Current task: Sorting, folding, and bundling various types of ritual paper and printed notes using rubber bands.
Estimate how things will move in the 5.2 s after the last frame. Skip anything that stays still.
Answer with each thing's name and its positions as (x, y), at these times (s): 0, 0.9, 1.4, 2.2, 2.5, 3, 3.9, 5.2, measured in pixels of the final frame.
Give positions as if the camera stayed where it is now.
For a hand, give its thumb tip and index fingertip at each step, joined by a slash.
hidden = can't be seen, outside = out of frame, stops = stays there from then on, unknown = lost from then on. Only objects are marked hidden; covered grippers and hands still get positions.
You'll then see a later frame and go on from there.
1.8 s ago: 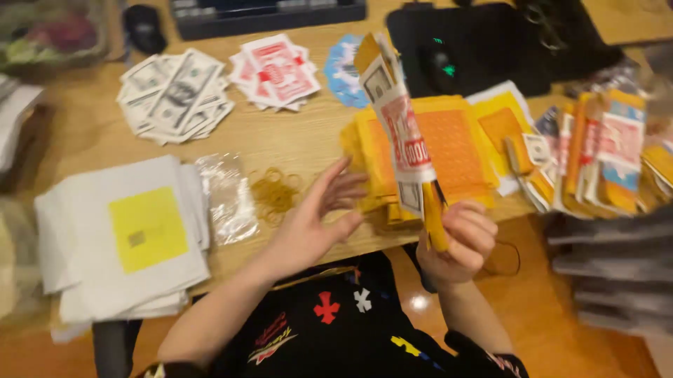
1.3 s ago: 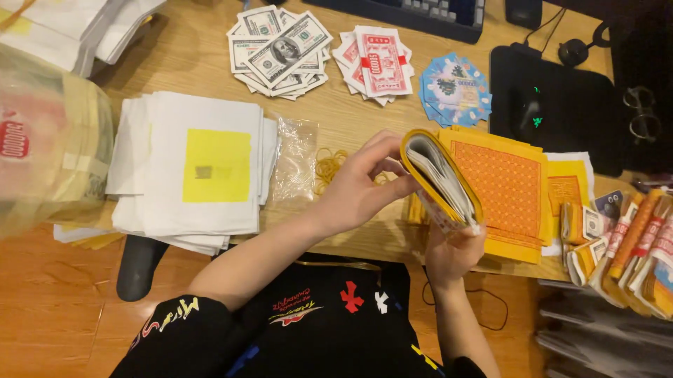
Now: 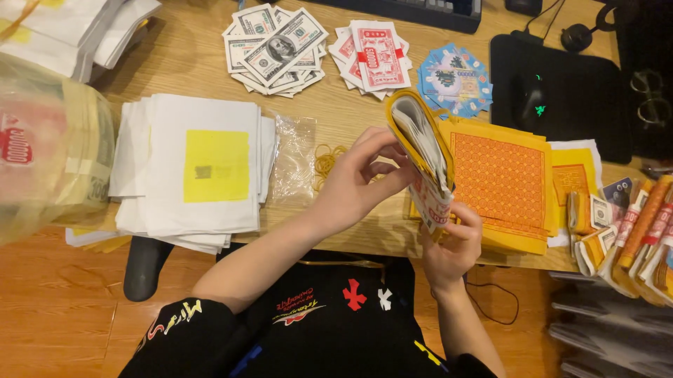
folded orange ritual paper bundle: (423, 152) (423, 146) (433, 200) (432, 212) (427, 222) (409, 228) (403, 151) (345, 139)
imitation hundred-dollar notes: (426, 200) (420, 162) (430, 200) (429, 214) (425, 223) (409, 228) (408, 147) (406, 131)
red and white ritual note: (431, 202) (428, 168) (441, 204) (435, 222) (432, 231) (415, 235) (422, 149) (385, 148)
thin yellow rubber band: hidden hidden hidden hidden (501, 201) (604, 151) hidden hidden
left hand: (417, 174)/(415, 144) (419, 174)/(416, 143) (426, 201)/(431, 175) (420, 218)/(431, 192) (418, 227)/(424, 203) (403, 229)/(408, 212) (401, 145)/(395, 128) (336, 127)/(323, 103)
right hand: (423, 213)/(439, 221) (411, 219)/(433, 227) (433, 214)/(443, 195) (470, 205)/(483, 207) (504, 192)/(513, 193) (596, 154)/(596, 159) (419, 185)/(437, 148) (404, 154)/(408, 129)

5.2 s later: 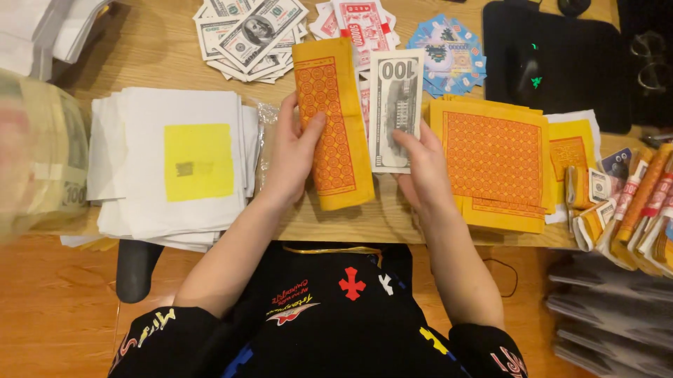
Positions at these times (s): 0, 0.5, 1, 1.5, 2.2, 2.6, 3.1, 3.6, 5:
folded orange ritual paper bundle: (332, 124) (335, 141) (332, 141) (330, 126) (660, 180) (633, 177) (564, 156) (520, 149) (547, 138)
orange patterned ritual sheet: (492, 158) (492, 158) (492, 158) (492, 158) (495, 155) (493, 152) (524, 127) (461, 120) (491, 123)
imitation hundred-dollar notes: (396, 111) (365, 148) (376, 137) stops
left hand: (321, 112)/(307, 86) (315, 129)/(324, 105) (327, 134)/(312, 99) (332, 124)/(319, 96) (486, 206)/(494, 171) (484, 170)/(502, 161) (520, 127)/(538, 117) (460, 115)/(479, 94) (475, 146)/(508, 53)
right hand: (396, 137)/(399, 109) (366, 142)/(367, 120) (350, 150)/(348, 139) (373, 138)/(385, 112) (658, 195)/(638, 202) (635, 184)/(645, 163) (565, 161)/(589, 138) (507, 165)/(553, 133) (474, 166)/(501, 162)

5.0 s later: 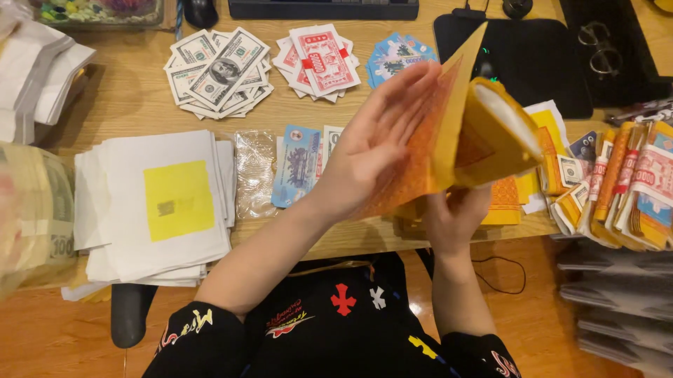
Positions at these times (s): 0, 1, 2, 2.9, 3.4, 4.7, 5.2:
folded orange ritual paper bundle: (492, 136) (480, 103) (391, 138) (186, 144) (188, 140) (219, 139) (253, 154)
orange patterned ritual sheet: (433, 131) (414, 122) (387, 138) (187, 144) (189, 140) (221, 138) (255, 154)
imitation hundred-dollar notes: (332, 142) (332, 142) (332, 142) (332, 142) (332, 142) (338, 156) (358, 123)
blue ritual notes: (297, 166) (297, 166) (297, 166) (297, 169) (288, 146) (222, 141) (245, 158)
left hand: (413, 155)/(423, 71) (429, 135)/(427, 84) (374, 153)/(376, 123) (180, 136)/(175, 118) (182, 134)/(169, 116) (216, 147)/(199, 124) (242, 155)/(240, 129)
right hand: (432, 171)/(456, 164) (424, 179)/(435, 143) (394, 132)/(405, 95) (325, 161)/(291, 155) (300, 137)/(292, 123) (321, 169)/(338, 131) (368, 133)/(367, 127)

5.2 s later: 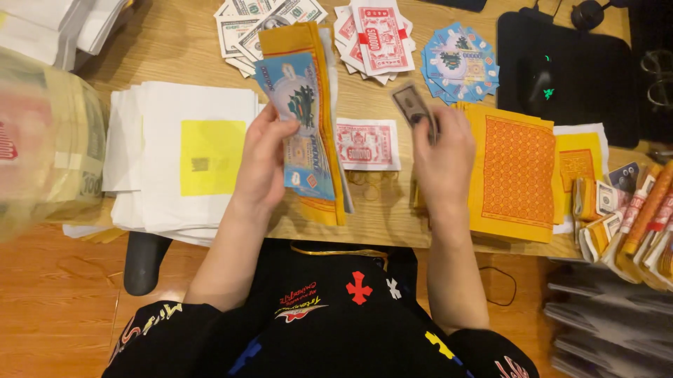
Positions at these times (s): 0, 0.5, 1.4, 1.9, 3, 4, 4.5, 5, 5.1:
folded orange ritual paper bundle: (305, 124) (360, 150) (250, 104) (238, 101) (345, 153) (358, 169) (373, 169) (323, 141) (328, 144)
orange patterned ritual sheet: (305, 124) (358, 150) (250, 104) (238, 101) (345, 153) (358, 169) (373, 169) (323, 141) (328, 144)
imitation hundred-dollar notes: (415, 110) (389, 169) hidden hidden hidden hidden hidden hidden hidden
red and white ritual note: (367, 145) (362, 144) (353, 143) (352, 134) (368, 157) (372, 169) (377, 177) (334, 144) (340, 148)
blue ritual notes: (297, 126) (348, 153) (245, 99) (234, 94) (345, 148) (359, 169) (372, 170) (323, 145) (329, 148)
left hand: (295, 122)/(295, 95) (349, 149)/(351, 112) (243, 102)/(231, 69) (227, 98)/(217, 74) (340, 138)/(337, 114) (351, 152)/(348, 128) (372, 159)/(359, 126) (306, 122)/(310, 98) (310, 125)/(314, 101)
right hand: (424, 123)/(425, 116) (373, 145)/(372, 138) (373, 179)/(355, 131) (383, 143)/(373, 135) (367, 138)/(398, 86) (393, 164)/(406, 134) (381, 164)/(389, 155) (360, 160)/(365, 153) (362, 159)/(364, 155)

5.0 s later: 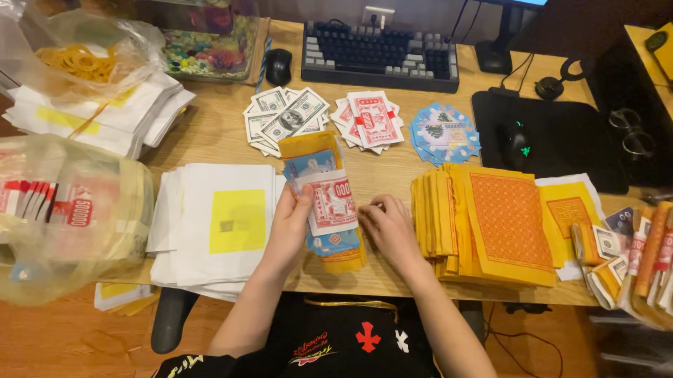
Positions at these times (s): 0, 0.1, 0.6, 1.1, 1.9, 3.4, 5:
folded orange ritual paper bundle: (323, 202) (328, 204) (335, 211) (361, 233) (348, 229) (383, 213) outside
orange patterned ritual sheet: (323, 202) (328, 204) (335, 211) (361, 233) (348, 229) (383, 213) outside
imitation hundred-dollar notes: hidden hidden hidden hidden hidden (355, 193) outside
red and white ritual note: (331, 204) (336, 206) (343, 212) (364, 235) (351, 228) hidden outside
blue ritual notes: (323, 205) (328, 208) (336, 212) (359, 235) (344, 228) (365, 228) hidden
left hand: (308, 187)/(312, 169) (312, 189)/(315, 171) (322, 193)/(325, 175) (349, 209)/(360, 202) (333, 203)/(345, 194) (298, 215)/(324, 200) (313, 207)/(322, 200)
right hand: (360, 218)/(363, 212) (361, 217)/(363, 214) (367, 221)/(364, 215) (379, 215)/(373, 201) (407, 217)/(386, 204) (382, 210)/(395, 198) (650, 270)/outside

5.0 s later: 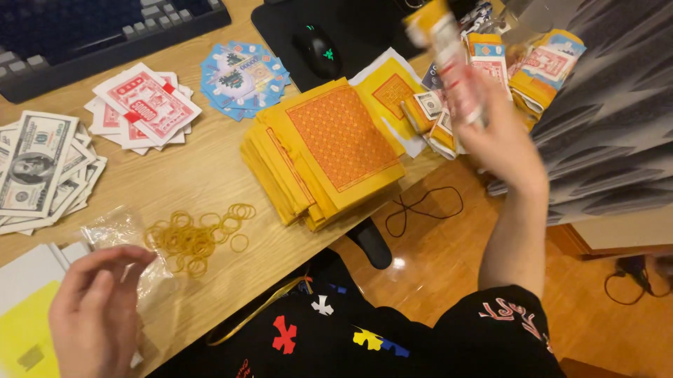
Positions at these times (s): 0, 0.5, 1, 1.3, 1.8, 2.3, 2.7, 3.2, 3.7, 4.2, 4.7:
folded orange ritual paper bundle: (448, 63) (494, 79) (481, 88) hidden hidden hidden hidden hidden hidden hidden hidden
orange patterned ritual sheet: (448, 63) (494, 79) (481, 88) hidden hidden hidden hidden hidden hidden hidden hidden
imitation hundred-dollar notes: (452, 53) (492, 53) hidden hidden hidden hidden hidden hidden hidden hidden hidden
red and white ritual note: (461, 89) (492, 72) (476, 75) hidden hidden hidden hidden hidden hidden hidden hidden
white sheets with yellow square: (26, 331) (26, 331) (26, 331) (26, 331) (49, 337) (50, 333) (38, 318) (24, 310) (40, 334) (37, 312) outside
left hand: (115, 274)/(122, 258) (11, 304)/(22, 301) outside outside (15, 363)/outside (24, 366)/outside outside/(8, 368) (19, 374)/outside (10, 346)/outside outside outside
right hand: (453, 127)/(461, 75) (471, 82)/(517, 64) (352, 129)/(370, 126) (360, 126)/(377, 103) (368, 116)/(381, 113) (361, 121)/(373, 109) (338, 140)/(349, 125) (363, 117)/(371, 98) (356, 125)/(361, 102) (366, 123)/(372, 107) (359, 125)/(364, 101)

